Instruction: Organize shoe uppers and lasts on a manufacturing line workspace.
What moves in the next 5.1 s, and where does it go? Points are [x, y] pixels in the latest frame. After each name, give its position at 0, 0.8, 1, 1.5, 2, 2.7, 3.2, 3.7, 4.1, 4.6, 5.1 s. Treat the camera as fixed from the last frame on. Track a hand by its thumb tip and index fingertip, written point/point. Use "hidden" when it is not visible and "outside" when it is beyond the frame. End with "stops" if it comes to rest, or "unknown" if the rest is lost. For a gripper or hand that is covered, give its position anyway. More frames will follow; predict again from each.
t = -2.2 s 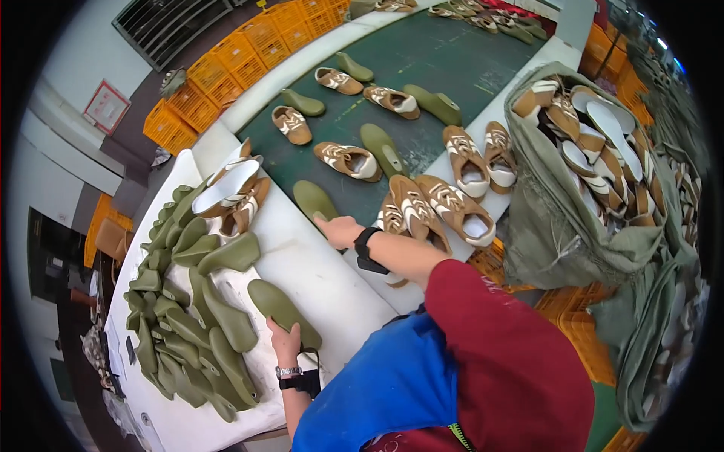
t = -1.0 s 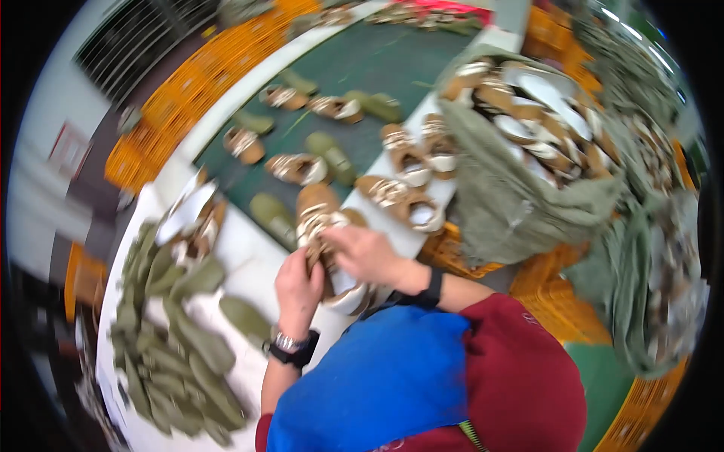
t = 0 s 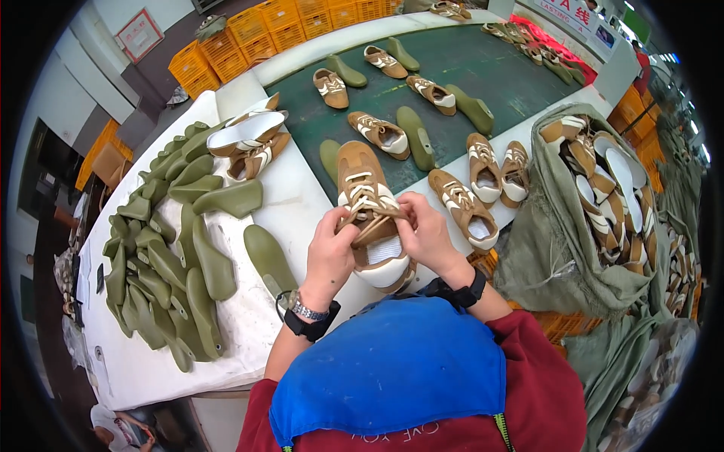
brown and white shoe upper: [371, 212] [318, 188] [319, 174] [320, 174] [322, 168] [321, 149] stops
brown and white shoe upper: [247, 132] [247, 132] [247, 132] [247, 132] [247, 132] [247, 132] [255, 127] [284, 199] [301, 220] [303, 234] [309, 230]
left hand: [350, 241]/[357, 233] [289, 270]/[277, 254] [287, 281]/[276, 270] [285, 285]/[277, 276] [285, 283]/[278, 274] [225, 163]/[205, 145] [222, 159]/[211, 150] [286, 248]/[260, 224] [288, 239]/[281, 227] [279, 240]/[258, 222] [304, 248]/[312, 233]
right hand: [398, 220]/[397, 203] [332, 204]/[340, 193] [328, 196]/[336, 188] [337, 201]/[340, 191] [340, 190]/[342, 183] [340, 179]/[334, 168] [355, 166]/[352, 160] [297, 194]/[298, 168] [315, 232]/[306, 193] [329, 238]/[321, 238] [329, 226]/[316, 200]

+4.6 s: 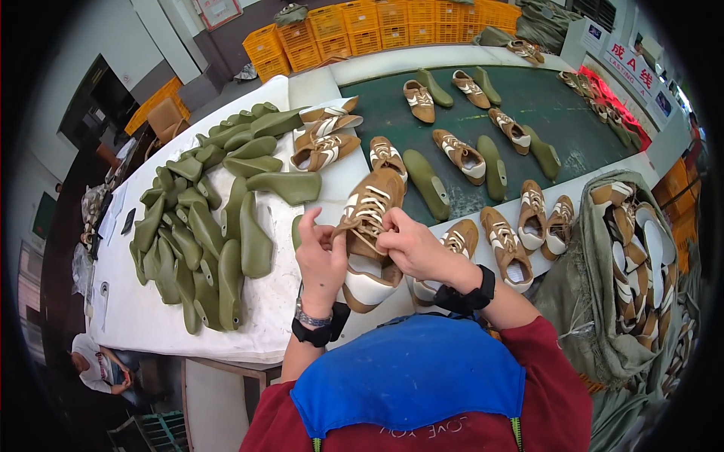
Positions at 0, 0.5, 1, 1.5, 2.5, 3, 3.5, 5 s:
brown and white shoe upper: [371, 235] [380, 233] [401, 261] [461, 140] [376, 115] [389, 109] stops
olive green shoe last: [251, 166] [251, 166] [251, 166] [251, 166] [251, 166] [251, 166] [266, 169] [414, 110]
left hand: [342, 235]/[327, 212] [364, 249]/[376, 236] [365, 279]/[370, 275] [348, 238]/[354, 216] [285, 178]/[274, 194] [273, 173]/[246, 182] [269, 179]/[256, 190] [301, 193]/[310, 191]
right hand: [390, 245]/[383, 243] [394, 234]/[390, 206] [434, 215]/[430, 194] [500, 118]/[495, 124] [379, 130]/[378, 130] [373, 161]/[370, 162] [383, 176]/[377, 176] [426, 110]/[430, 113]

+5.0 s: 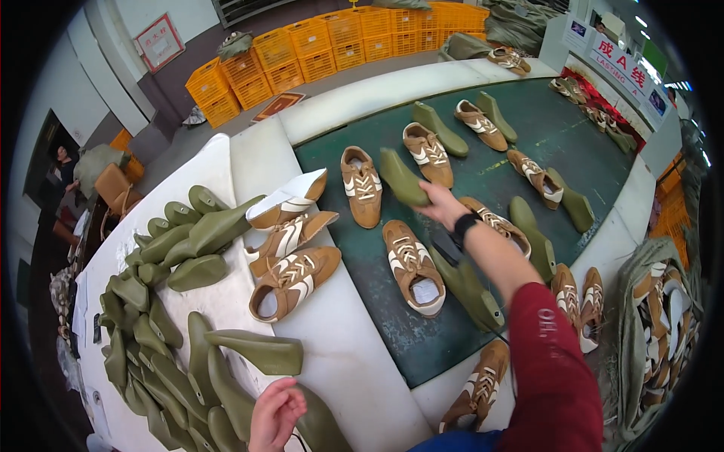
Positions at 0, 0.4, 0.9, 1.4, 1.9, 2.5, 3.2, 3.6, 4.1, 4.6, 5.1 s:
olive green shoe last: [320, 424] [320, 424] [316, 426] [376, 425] [383, 408] [411, 352] [420, 341] stops
olive green shoe last: [402, 179] [404, 160] stops
brown and white shoe upper: [477, 388] [477, 388] [477, 388] [477, 388] [477, 388] [477, 388] [471, 393] [469, 411] [460, 442] [455, 434] [392, 438]
left hand: [282, 393]/[292, 380] [282, 422]/[284, 409] [335, 441]/[303, 426] [380, 441]/[343, 416] [411, 425]/[366, 397] [402, 434]/[395, 415] [459, 409]/[452, 386] [452, 421]/[445, 417] [452, 451]/outside [440, 445]/[445, 437] [384, 439]/[385, 435]
right hand: [421, 183]/[424, 182] [411, 241]/[401, 234] [479, 418]/[462, 407] outside/[408, 446] [389, 434]/[388, 404] [414, 356]/[422, 336] [487, 377]/[482, 357] [477, 413]/[483, 398] [487, 431]/[496, 421] [468, 443]/[470, 433] outside/[442, 436]

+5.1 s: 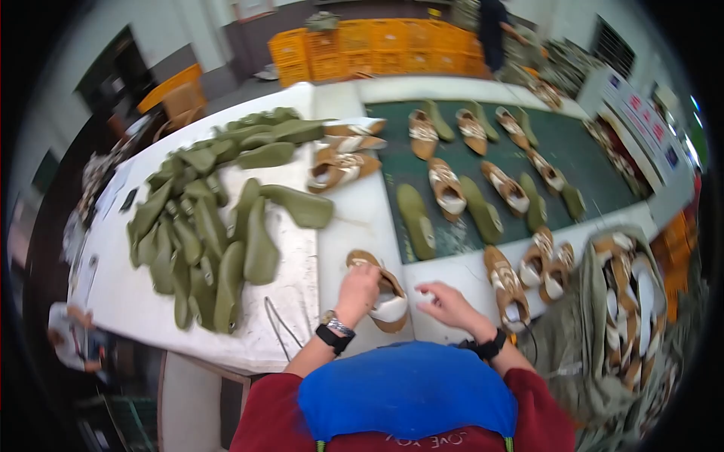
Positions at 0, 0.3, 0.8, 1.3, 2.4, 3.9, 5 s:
olive green shoe last: [260, 244] [260, 244] [265, 234] [301, 260] [298, 251] stops
olive green shoe last: [266, 155] [266, 155] [266, 155] [266, 155] [251, 170] [402, 143] [405, 127]
olive green shoe last: [299, 131] [299, 131] [299, 131] [299, 131] [300, 150] [306, 143] [306, 143]
left hand: [373, 281]/[375, 276] [329, 285]/[323, 266] [282, 272]/[252, 246] [302, 280]/[301, 275] [265, 180]/[251, 184] [331, 254]/[334, 247] [349, 265]/[351, 256]
right hand: [420, 308]/[419, 289] [424, 321]/[418, 308] [427, 322]/[421, 311] [422, 306]/[417, 298] [425, 284]/[426, 283] [405, 167]/[405, 167] [368, 170]/[372, 178]

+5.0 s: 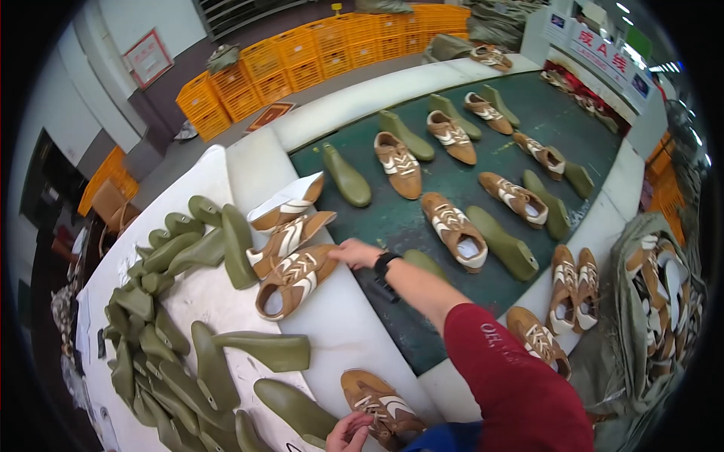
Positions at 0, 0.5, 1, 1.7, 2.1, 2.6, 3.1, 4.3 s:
brown and white shoe upper: [296, 280] [312, 298] [399, 403] [396, 433] [410, 423] [395, 408] [416, 389] [347, 170]
left hand: [366, 427]/[363, 411] [336, 431]/[328, 415] [379, 431]/[362, 407] [380, 451]/[370, 445] [386, 446]/[393, 434] outside [396, 451]/outside [371, 421]/[369, 410]
right hand: [331, 251]/[339, 255] [340, 273]/[348, 263] [416, 332]/[409, 310] [410, 439]/[399, 443] [425, 435]/[418, 442] [434, 433]/[433, 416] [470, 351]/[458, 349] [368, 238]/[364, 241]

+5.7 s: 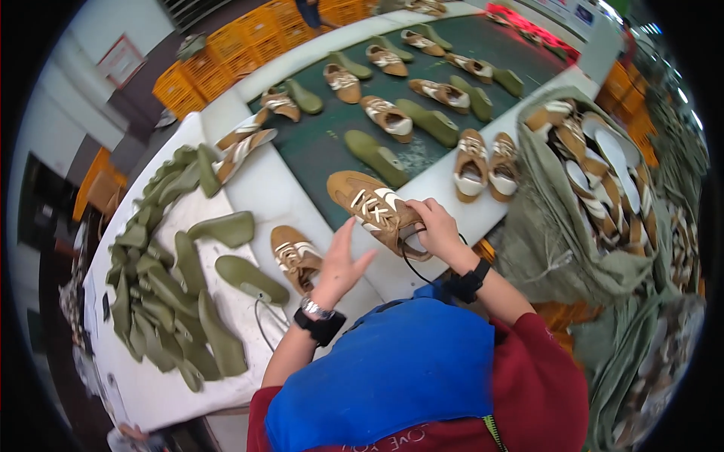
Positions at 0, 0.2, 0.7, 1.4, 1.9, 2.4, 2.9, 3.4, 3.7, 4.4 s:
brown and white shoe upper: [297, 259] [297, 259] [297, 259] [297, 259] [297, 259] [297, 259] [297, 259] [297, 259] [310, 253] [285, 249]
olive green shoe last: [251, 279] [251, 279] [251, 279] [251, 279] [251, 279] [251, 279] [251, 279] [250, 279] [259, 281] [322, 232]
brown and white shoe upper: [378, 211] [348, 203] [284, 214] [257, 248] [263, 274] [295, 257] [342, 183] hidden hidden hidden
left hand: [370, 254]/[353, 223] [371, 241]/[344, 205] [281, 233]/[270, 203] [280, 241]/[267, 225] [289, 249]/[285, 232] [302, 270]/[307, 264] [309, 272]/[299, 253] [265, 285]/[248, 276] [271, 292]/[260, 282] [298, 272]/[279, 258]
right hand: [421, 227]/[410, 206] [398, 224]/[382, 204] [405, 259]/[390, 238] [308, 234]/[289, 222] [322, 238]/[315, 240] [329, 241]/[322, 225] [363, 211]/[359, 199] [327, 245]/[313, 227] [345, 253]/[329, 240] [318, 261]/[309, 237]

